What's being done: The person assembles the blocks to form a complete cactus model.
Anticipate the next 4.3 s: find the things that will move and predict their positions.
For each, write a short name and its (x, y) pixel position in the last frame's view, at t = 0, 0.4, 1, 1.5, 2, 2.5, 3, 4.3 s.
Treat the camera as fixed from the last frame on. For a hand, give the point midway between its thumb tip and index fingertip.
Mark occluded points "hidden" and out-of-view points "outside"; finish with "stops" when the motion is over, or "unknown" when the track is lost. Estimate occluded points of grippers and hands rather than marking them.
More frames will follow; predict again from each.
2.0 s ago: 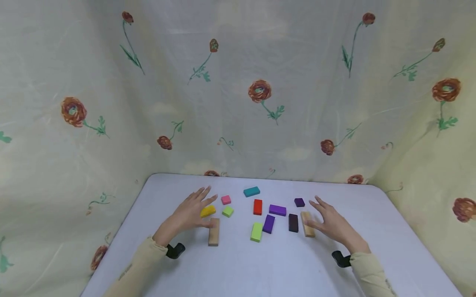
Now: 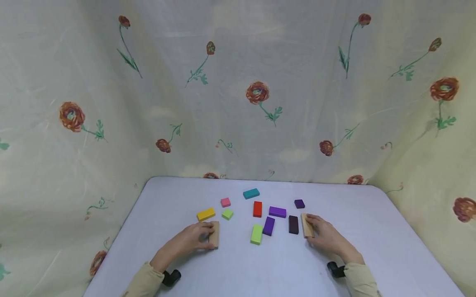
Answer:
long plain wooden block: (214, 234) (215, 235) (229, 248) (262, 262) (286, 266) (286, 266) (286, 273) (286, 274)
left hand: (221, 234) (221, 234) (235, 247) (266, 262) (289, 268) (288, 271) (287, 279) (289, 278)

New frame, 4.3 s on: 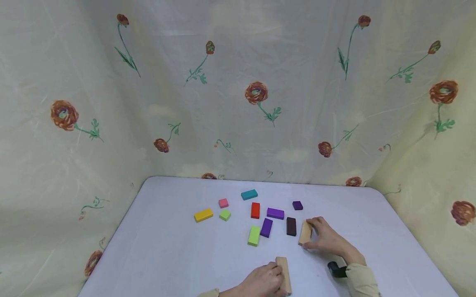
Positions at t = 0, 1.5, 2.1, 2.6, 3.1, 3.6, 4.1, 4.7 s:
long plain wooden block: (305, 233) (282, 235) (280, 235) (280, 238) (280, 242) stops
right hand: (305, 227) (282, 228) (280, 229) (279, 232) (280, 235) (280, 236) (280, 234) (292, 214)

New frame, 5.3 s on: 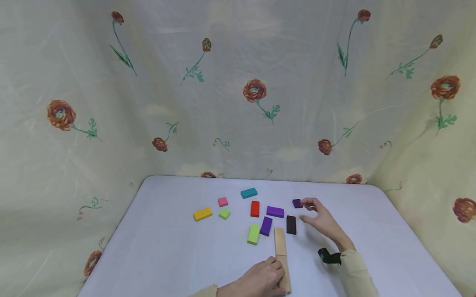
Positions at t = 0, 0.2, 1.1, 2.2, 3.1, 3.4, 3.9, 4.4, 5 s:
small dark purple square block: (297, 203) (297, 203) (297, 203) (298, 205) (289, 207) (284, 212) (279, 222) stops
right hand: (301, 205) (302, 199) (301, 195) (301, 201) (294, 202) (287, 208) (283, 216) stops

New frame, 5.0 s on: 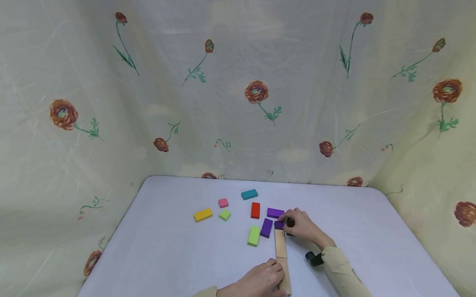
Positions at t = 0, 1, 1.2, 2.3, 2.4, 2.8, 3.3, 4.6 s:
right hand: (283, 220) (290, 213) (291, 212) (292, 220) (292, 221) (295, 222) (296, 221) (298, 227)

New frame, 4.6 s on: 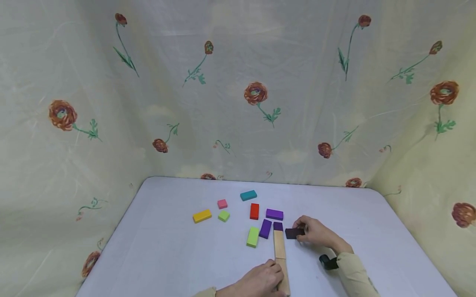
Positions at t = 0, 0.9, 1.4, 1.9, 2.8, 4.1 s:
right hand: (297, 228) (295, 233) (294, 234) (294, 233) (293, 217) (283, 211)

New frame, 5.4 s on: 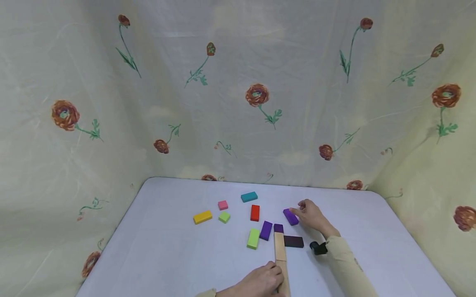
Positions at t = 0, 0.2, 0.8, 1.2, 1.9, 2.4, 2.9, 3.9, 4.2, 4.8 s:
bright purple rectangular block: (291, 217) (291, 217) (291, 217) (291, 217) (296, 222) (301, 227) (301, 229) (300, 230) (300, 230) hidden
right hand: (296, 204) (295, 205) (292, 211) (292, 212) (297, 217) (302, 220) (302, 222) (301, 220) (295, 214) (273, 217)

